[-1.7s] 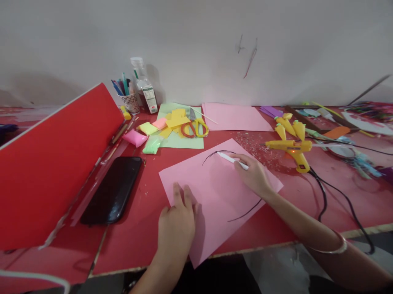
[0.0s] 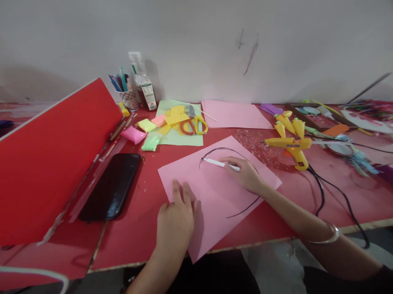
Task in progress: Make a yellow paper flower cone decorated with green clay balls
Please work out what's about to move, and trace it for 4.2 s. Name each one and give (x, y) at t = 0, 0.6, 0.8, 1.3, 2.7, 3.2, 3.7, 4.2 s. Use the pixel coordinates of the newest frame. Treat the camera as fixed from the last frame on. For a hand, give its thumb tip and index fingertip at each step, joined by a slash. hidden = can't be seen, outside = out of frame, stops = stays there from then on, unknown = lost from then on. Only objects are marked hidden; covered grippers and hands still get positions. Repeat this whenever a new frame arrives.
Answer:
white marker pen: (221, 164) (227, 161) (239, 153) (244, 147) (216, 166) (217, 159) (218, 171) (216, 163)
pink paper sheet with a drawn circle: (215, 188) (215, 188) (215, 188) (216, 182) (211, 181) stops
left hand: (189, 199)/(184, 183) (190, 199)/(184, 183) (189, 200)/(183, 183) (178, 189)/(177, 173) (180, 163)/(179, 158) stops
right hand: (226, 166)/(217, 163) (232, 162)/(227, 161) (243, 151)/(245, 154) (243, 145)/(232, 143) (214, 166)/(211, 169) (214, 157)/(209, 160) (215, 167)/(214, 175) (213, 159)/(206, 165)

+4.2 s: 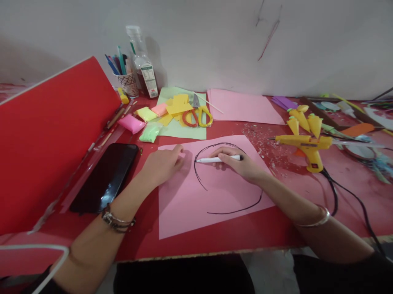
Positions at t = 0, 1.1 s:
white marker pen: (219, 159) (223, 169)
right hand: (216, 155)/(208, 161) (219, 163)/(217, 174)

